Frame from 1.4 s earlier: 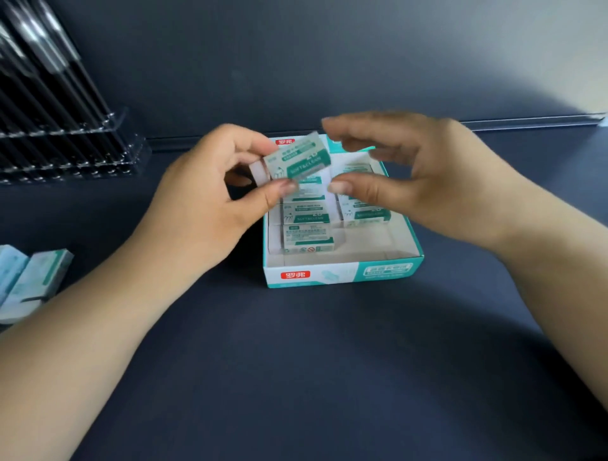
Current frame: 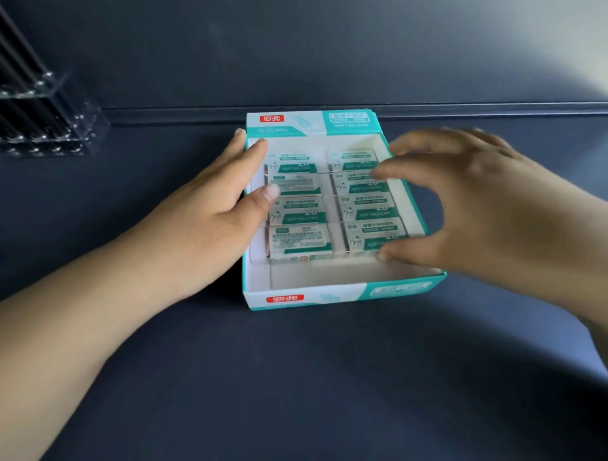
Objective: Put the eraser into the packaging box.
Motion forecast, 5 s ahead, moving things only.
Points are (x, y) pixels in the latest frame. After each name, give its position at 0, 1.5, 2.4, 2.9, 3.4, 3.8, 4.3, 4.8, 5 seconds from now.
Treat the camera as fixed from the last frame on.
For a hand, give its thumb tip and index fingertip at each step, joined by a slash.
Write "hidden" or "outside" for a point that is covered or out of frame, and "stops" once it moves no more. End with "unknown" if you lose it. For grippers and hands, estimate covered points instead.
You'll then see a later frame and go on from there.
white eraser in green sleeve: hidden (129, 283) (345, 222) (302, 271) (309, 276) stops
white eraser in green sleeve: hidden outside (186, 155) (247, 182) (258, 183) (263, 201) (297, 236) (348, 260) (374, 241)
left hand: (276, 174)/(270, 115) outside (205, 210)/(205, 144) (257, 225)/(276, 150) (254, 223)/(272, 145) (257, 244)/(277, 153) (299, 305)/(316, 228) (327, 325)/(341, 244) (333, 329)/(336, 214)
right hand: (363, 252)/(349, 177) (52, 322)/(68, 263) (337, 244)/(311, 210) (307, 284)/(272, 266) (289, 357)/(265, 228) (332, 355)/(305, 290) (312, 302)/(290, 217) (381, 290)/(340, 250) (365, 237)/(354, 206)

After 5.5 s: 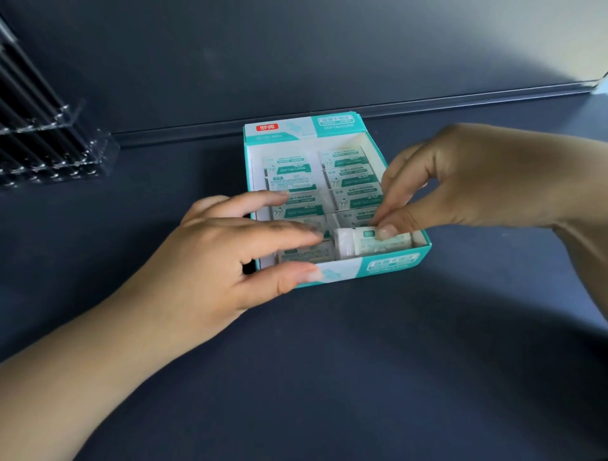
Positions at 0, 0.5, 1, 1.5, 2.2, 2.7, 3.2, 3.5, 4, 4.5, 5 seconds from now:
white eraser in green sleeve: outside outside outside outside outside outside outside outside (266, 125) (322, 130) (300, 157)
white eraser in green sleeve: hidden hidden hidden hidden hidden outside outside outside (217, 107) (217, 94) (244, 138)
left hand: (320, 254)/(318, 207) (317, 259)/(317, 255) (312, 259)/(307, 235) (326, 261)/(310, 240) outside outside outside outside (253, 148)/(271, 84) (243, 117)/(241, 52) (264, 154)/(260, 130)
right hand: (372, 242)/(354, 232) (328, 248)/(329, 248) (359, 225)/(367, 238) (335, 223)/(359, 233) outside outside outside outside (278, 173)/(259, 56) (327, 147)/(315, 128) (304, 169)/(297, 140)

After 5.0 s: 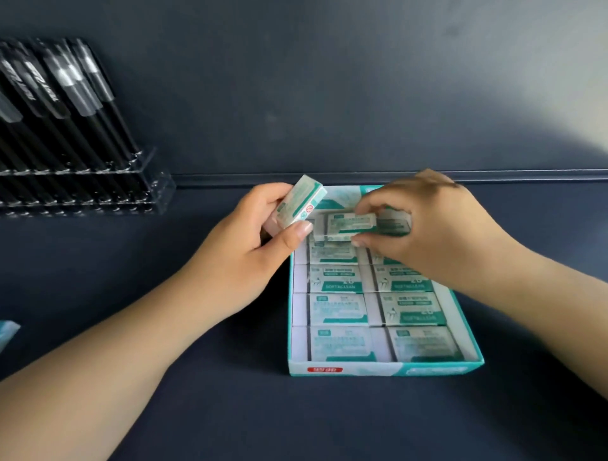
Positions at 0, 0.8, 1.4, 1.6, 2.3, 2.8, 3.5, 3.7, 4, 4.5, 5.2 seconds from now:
white eraser in green sleeve: (346, 226) (326, 225) stops
white eraser in green sleeve: (295, 205) (291, 196) (295, 201) (305, 209) (393, 209) (383, 222) (376, 223) (373, 225) (370, 225) (366, 228) (358, 232)
left hand: (314, 226)/(311, 197) (301, 207)/(307, 190) (305, 224)/(309, 165) (310, 230)/(302, 158) (330, 259)/(344, 212) (320, 255)/(343, 221) (293, 252)/(336, 209) (298, 250)/(334, 204) (299, 239)/(333, 199) (47, 238)/(79, 251) outside
right hand: (347, 236)/(343, 205) (331, 231)/(327, 214) (337, 234)/(329, 196) (348, 230)/(331, 145) (410, 212)/(388, 203) (398, 217)/(382, 199) (382, 216)/(377, 206) (377, 224)/(365, 219) (385, 219)/(372, 217) (154, 240)/(179, 250) outside

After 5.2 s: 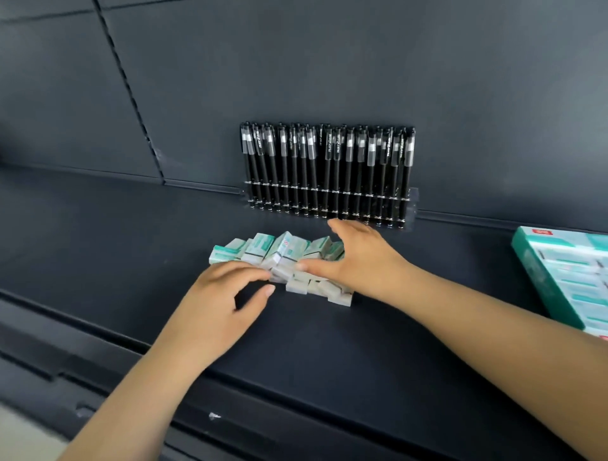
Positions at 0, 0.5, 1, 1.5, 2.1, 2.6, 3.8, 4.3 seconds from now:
white eraser in green sleeve: (315, 250) (369, 236) (416, 308) (518, 316) (584, 273) (567, 270) hidden (570, 267)
white eraser in green sleeve: hidden (288, 252) (335, 253) (432, 231) (542, 229) (537, 234) (607, 256) outside
left hand: (274, 290)/(275, 282) (315, 262)/(304, 244) (340, 251)/(334, 259) (440, 245)/(443, 213) (543, 240)/(538, 221) (539, 248)/(539, 236) (607, 272)/outside outside
right hand: (293, 263)/(321, 214) (353, 249)/(362, 202) (396, 334)/(391, 267) (528, 346)/(512, 321) (602, 277)/(589, 261) (563, 277)/(570, 261) (606, 268)/(588, 252) outside

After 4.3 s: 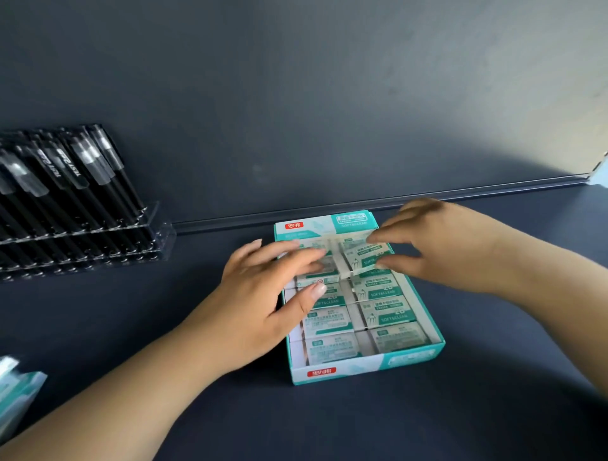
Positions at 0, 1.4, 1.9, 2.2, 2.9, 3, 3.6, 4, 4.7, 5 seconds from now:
white eraser in green sleeve: hidden hidden outside outside (120, 333) (111, 355) (96, 377) (277, 287) (326, 287) (314, 288)
white eraser in green sleeve: hidden hidden outside outside outside outside outside (67, 306) (285, 244) (281, 244)
left hand: (333, 286)/(337, 247) (237, 252)/(263, 228) outside outside outside outside outside (113, 311)/(122, 268) (280, 252)/(289, 249) (275, 251)/(286, 250)
right hand: (366, 253)/(357, 237) (276, 260)/(272, 253) outside outside (66, 359)/(97, 320) (66, 366)/(94, 335) (100, 394)/(76, 379) (282, 315)/(260, 295) (326, 289)/(314, 265) (320, 309)/(321, 287)

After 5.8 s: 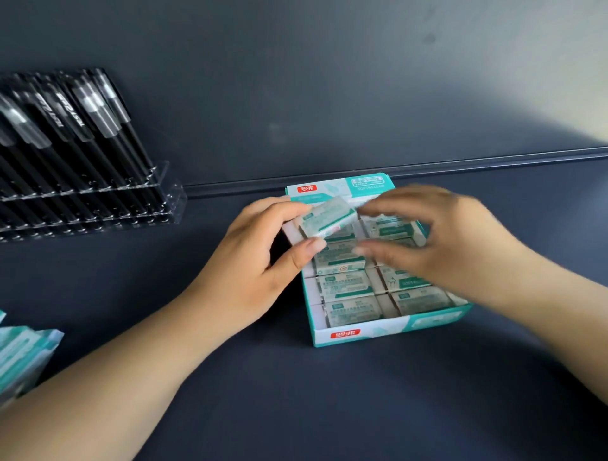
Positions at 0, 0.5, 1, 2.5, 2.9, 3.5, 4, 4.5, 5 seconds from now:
white eraser in green sleeve: (323, 220) (345, 249) (391, 234) hidden (388, 243) (388, 243) (388, 243) (388, 243) hidden
white eraser in green sleeve: hidden hidden hidden hidden outside (7, 371) (35, 358) (139, 389) (388, 235)
white eraser in green sleeve: (1, 401) (1, 401) (1, 401) (1, 401) (1, 401) (1, 401) (36, 418) (53, 384) (288, 225)
left hand: (323, 239)/(319, 206) (354, 260)/(348, 214) (350, 265)/(348, 254) (75, 289)/(139, 275) outside outside (28, 436)/(58, 347) (51, 429)/(54, 344) (285, 240)/(283, 197)
right hand: (347, 256)/(341, 217) (357, 254)/(343, 219) (395, 245)/(384, 216) (170, 285)/(229, 290) outside (91, 350)/(42, 354) (107, 342)/(84, 333) (194, 373)/(159, 342) (411, 254)/(395, 215)

